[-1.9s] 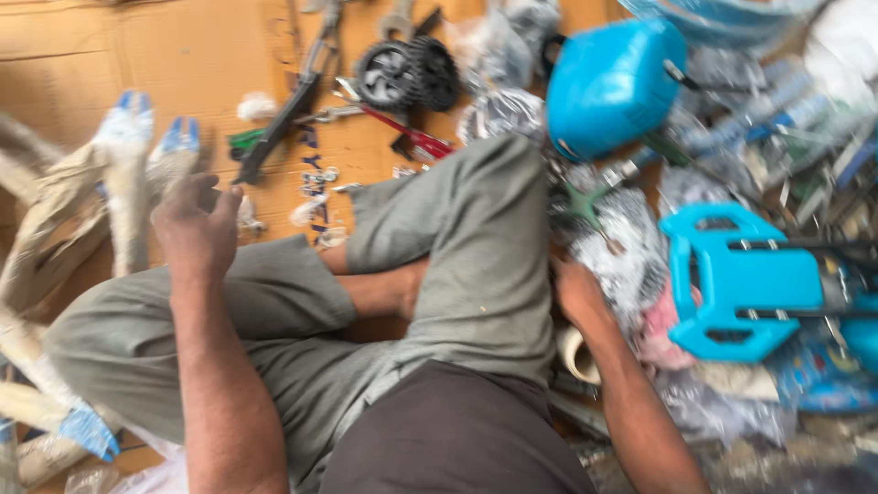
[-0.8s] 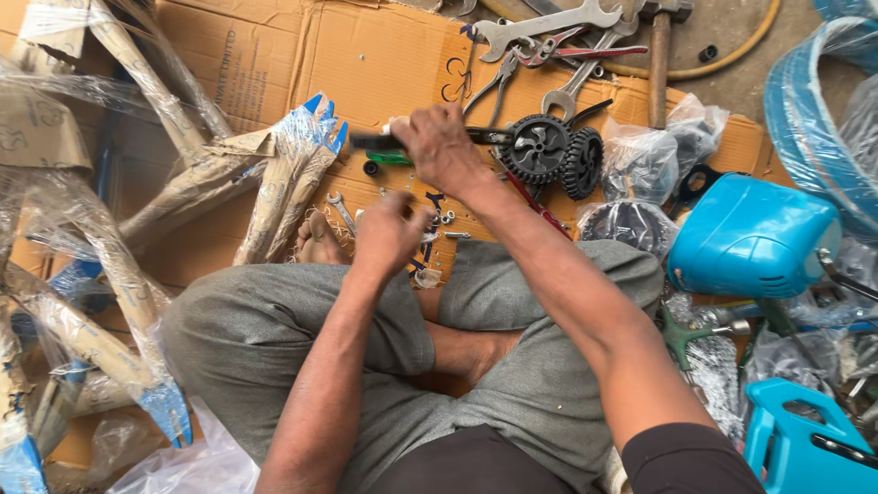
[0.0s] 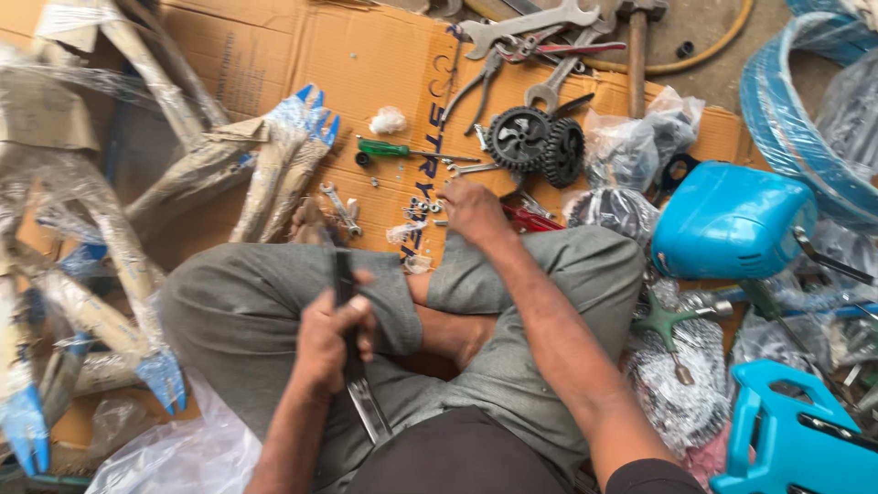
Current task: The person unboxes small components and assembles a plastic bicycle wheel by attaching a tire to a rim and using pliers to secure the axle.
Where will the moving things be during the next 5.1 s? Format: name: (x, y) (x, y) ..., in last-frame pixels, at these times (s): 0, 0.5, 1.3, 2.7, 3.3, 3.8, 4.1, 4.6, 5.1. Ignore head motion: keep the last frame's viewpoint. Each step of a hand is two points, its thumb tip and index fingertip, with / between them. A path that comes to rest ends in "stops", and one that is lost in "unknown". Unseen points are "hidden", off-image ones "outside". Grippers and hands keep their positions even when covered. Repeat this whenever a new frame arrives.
black metal training-wheel bracket: (351, 343) (381, 342) (380, 347) (382, 351) (380, 354) (389, 351) (388, 356) (382, 351) (370, 356)
black plastic training wheel: (562, 152) (562, 152) (562, 152) (562, 152) (562, 152) (562, 152) (559, 140) (491, 193) (495, 201)
left hand: (361, 303)/(366, 281) (407, 306)/(401, 294) (407, 311)/(409, 301) (410, 316)/(413, 297) (411, 319)/(413, 302) (417, 315)/(418, 301) (418, 316)/(417, 302) (417, 312)/(417, 299) (409, 316)/(411, 303)
right hand: (448, 197)/(442, 189) (445, 198)/(442, 196) (420, 228)/(411, 225) (419, 254)/(412, 238) (408, 272)/(400, 256) (544, 175)/(567, 152) (545, 165)/(568, 152) (528, 188)/(522, 171) (488, 198)/(457, 189)

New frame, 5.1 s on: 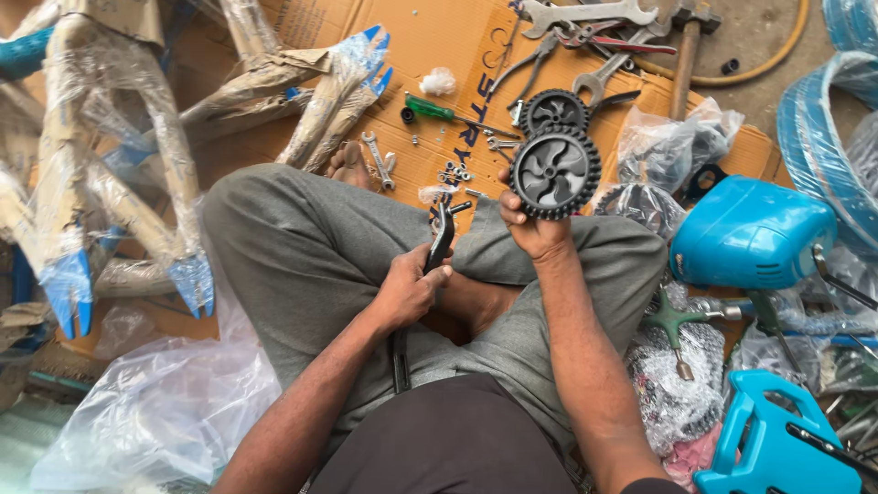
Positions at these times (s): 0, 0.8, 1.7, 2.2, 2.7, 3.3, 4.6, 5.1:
black metal training-wheel bracket: (412, 295) (415, 295) (417, 303) (419, 313) (418, 216) (440, 192) (501, 205) (502, 209)
black plastic training wheel: (554, 173) (461, 205) (465, 218) (455, 237) (455, 79) (478, 56) (535, 137) (535, 142)
left hand: (448, 269)/(450, 259) (446, 269)/(444, 265) (453, 275)/(453, 269) (451, 291)/(447, 286) (430, 133)/(452, 132) (410, 93)/(465, 129) (539, 204)/(505, 219) (540, 208)/(508, 219)
right hand: (546, 170)/(517, 157) (484, 191)/(480, 166) (487, 192)/(473, 168) (495, 271)/(483, 249) (487, 186)/(485, 172) (479, 179)/(478, 169) (547, 181)/(553, 174) (544, 186)/(547, 177)

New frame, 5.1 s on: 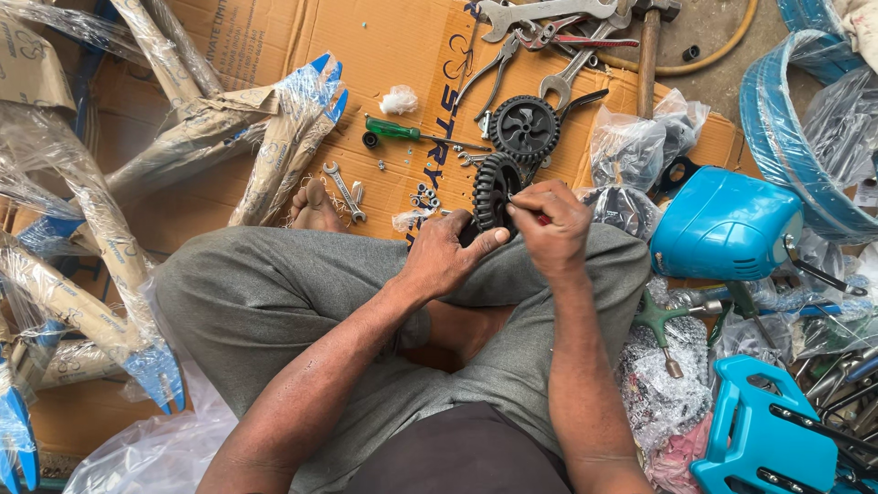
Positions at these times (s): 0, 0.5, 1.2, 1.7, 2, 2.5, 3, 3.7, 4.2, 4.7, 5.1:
black metal training-wheel bracket: (464, 236) (461, 237) (307, 178) (321, 170) (334, 170) (329, 180) (339, 169) (357, 186) (355, 197) stops
black plastic training wheel: (497, 196) (496, 196) (444, 121) (448, 113) (453, 131) (436, 130) (449, 136) (467, 172) (463, 179) stops
left hand: (505, 237)/(471, 242) (504, 236)/(469, 246) (432, 157)/(412, 140) (429, 132)/(418, 128) (443, 148)/(430, 133) (430, 140)/(411, 138) (442, 157)/(416, 149) (457, 194)/(437, 176) (457, 201)/(432, 187) (456, 199)/(429, 189) (451, 187)/(435, 177)
right hand: (507, 207)/(510, 199) (515, 205)/(518, 197) (432, 213)/(435, 210) (414, 208)/(412, 204) (397, 216)/(407, 209) (437, 199)/(437, 184) (407, 210)/(410, 206) (503, 171)/(503, 158) (478, 185)/(480, 175) (473, 181)/(468, 172) (480, 180)/(469, 175)

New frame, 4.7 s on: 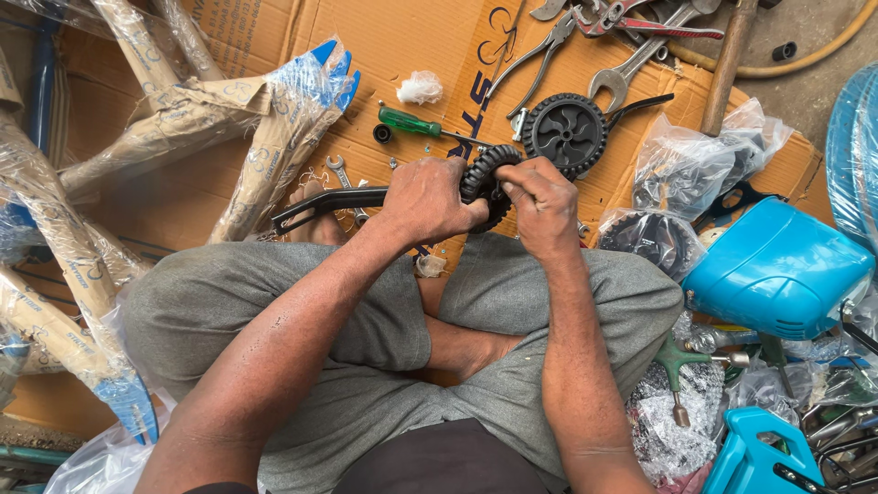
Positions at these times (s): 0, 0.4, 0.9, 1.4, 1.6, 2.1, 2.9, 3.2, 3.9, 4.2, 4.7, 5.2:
black metal training-wheel bracket: (368, 196) (363, 200) (337, 199) (367, 159) (359, 181) (394, 220) (391, 252) (392, 238) (395, 198) (414, 189) (416, 183) (407, 194)
black plastic training wheel: (490, 187) (489, 183) (483, 128) (387, 45) (399, 70) (465, 140) (488, 165) (476, 138) (526, 208) (537, 228) stops
steel pliers: (539, 59) (539, 59) (539, 59) (555, 48) (578, 61) (524, 299) (511, 284) (453, 292) (541, 334) (543, 339) (549, 347) (587, 314)
left hand: (481, 206)/(451, 188) (478, 195)/(460, 175) (467, 145)/(468, 123) (366, 41)/(382, 34) (375, 63)/(392, 57) (452, 136)/(466, 125) (477, 166)/(489, 154) (472, 151)/(475, 131) (523, 229)/(517, 181) (528, 248)/(524, 201) (528, 251)/(532, 205) (531, 253)/(533, 201)
right hand: (503, 184)/(498, 174) (512, 187)/(500, 181) (568, 105)/(568, 91) (540, 43)/(577, 23) (586, 36)/(568, 17) (511, 332)/(485, 272) (521, 298)/(475, 265) (449, 291)/(392, 280) (526, 326)/(501, 290) (528, 333)/(512, 295) (537, 340)/(528, 298) (580, 315)/(602, 268)

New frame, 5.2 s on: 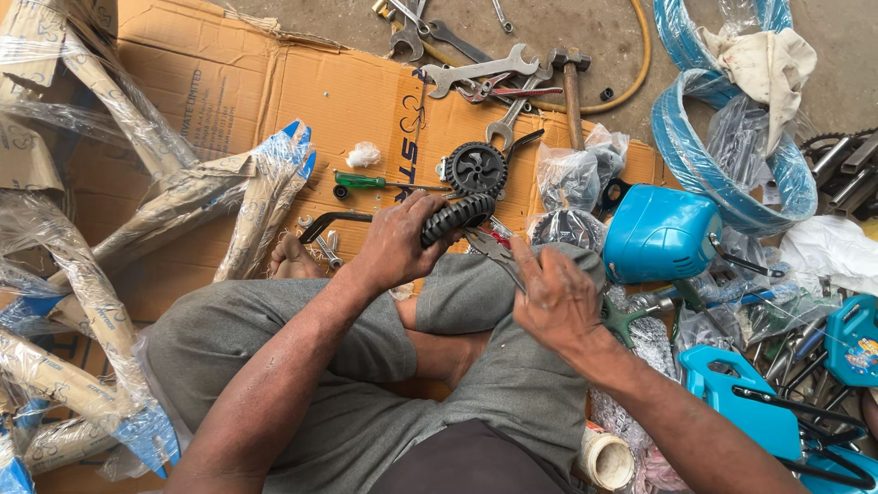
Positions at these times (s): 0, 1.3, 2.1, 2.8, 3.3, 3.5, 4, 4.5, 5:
black metal training-wheel bracket: (357, 217) (332, 247) (337, 249) (335, 256) (339, 251) (336, 245) (318, 246) (272, 235) (277, 229)
black plastic training wheel: (457, 220) (439, 277) (438, 284) (440, 230) (443, 226) (434, 211) (408, 192) (346, 135) (312, 125)
steel pliers: (505, 261) (480, 247) (467, 252) (474, 245) (473, 242) (460, 237) (433, 307) (397, 274) (369, 286)
left hand: (457, 238)/(446, 201) (459, 236)/(451, 254) (461, 248)/(440, 261) (436, 193)/(425, 221) (439, 199)/(424, 212) (432, 193)/(414, 197) (389, 165)/(387, 181) (335, 123)/(329, 124) (286, 113)/(308, 122)
right hand: (513, 286)/(514, 244) (530, 259)/(480, 229) (503, 246)/(463, 239) (506, 271)/(491, 218) (502, 265)/(485, 213) (484, 270)/(478, 217) (450, 336)/(431, 302) (397, 300)/(399, 286) (307, 193)/(311, 169)

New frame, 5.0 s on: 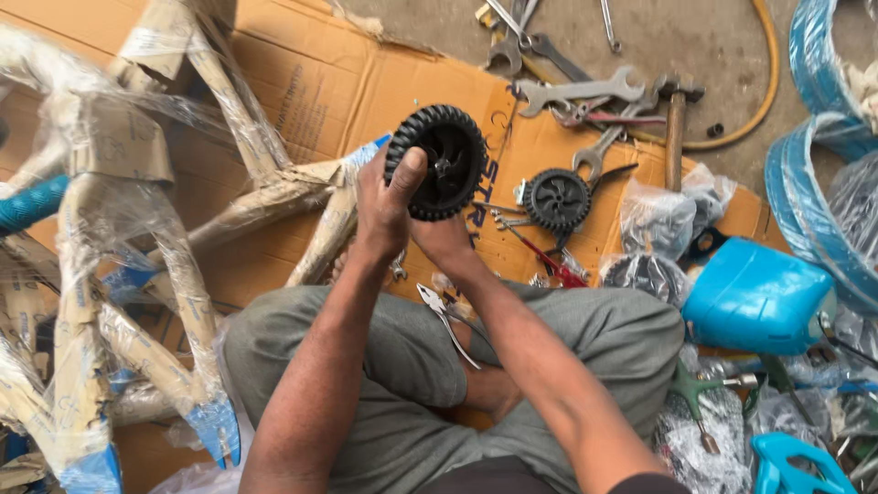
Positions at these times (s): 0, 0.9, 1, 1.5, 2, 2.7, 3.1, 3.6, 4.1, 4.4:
black metal training-wheel bracket: (382, 263) (395, 256) (399, 257) (401, 255) (401, 256) (394, 260) (390, 262) (385, 390) outside outside
black plastic training wheel: (436, 162) (498, 192) (502, 196) (500, 200) (502, 196) (482, 192) (509, 192) (670, 366) (494, 463) (489, 462)
small black plastic hub cap: hidden (523, 202) (522, 205) (517, 218) (509, 207) (497, 192) (496, 274) (495, 366) (494, 450) (495, 456)
left hand: (419, 153)/(429, 153) (490, 204)/(487, 185) (495, 209)/(492, 184) (500, 204)/(492, 197) (502, 193)/(488, 192) (479, 190)/(484, 181) (512, 198)/(503, 182) (648, 435)/(643, 323) outside/(496, 444) outside/(488, 450)
right hand: (402, 208)/(410, 184) (504, 220)/(530, 194) (506, 223)/(527, 194) (504, 228)/(517, 215) (512, 225)/(518, 205) (482, 215)/(507, 181) (544, 261)/(538, 242) (674, 395)/(706, 380) (512, 484)/(516, 463) (514, 474)/(511, 462)

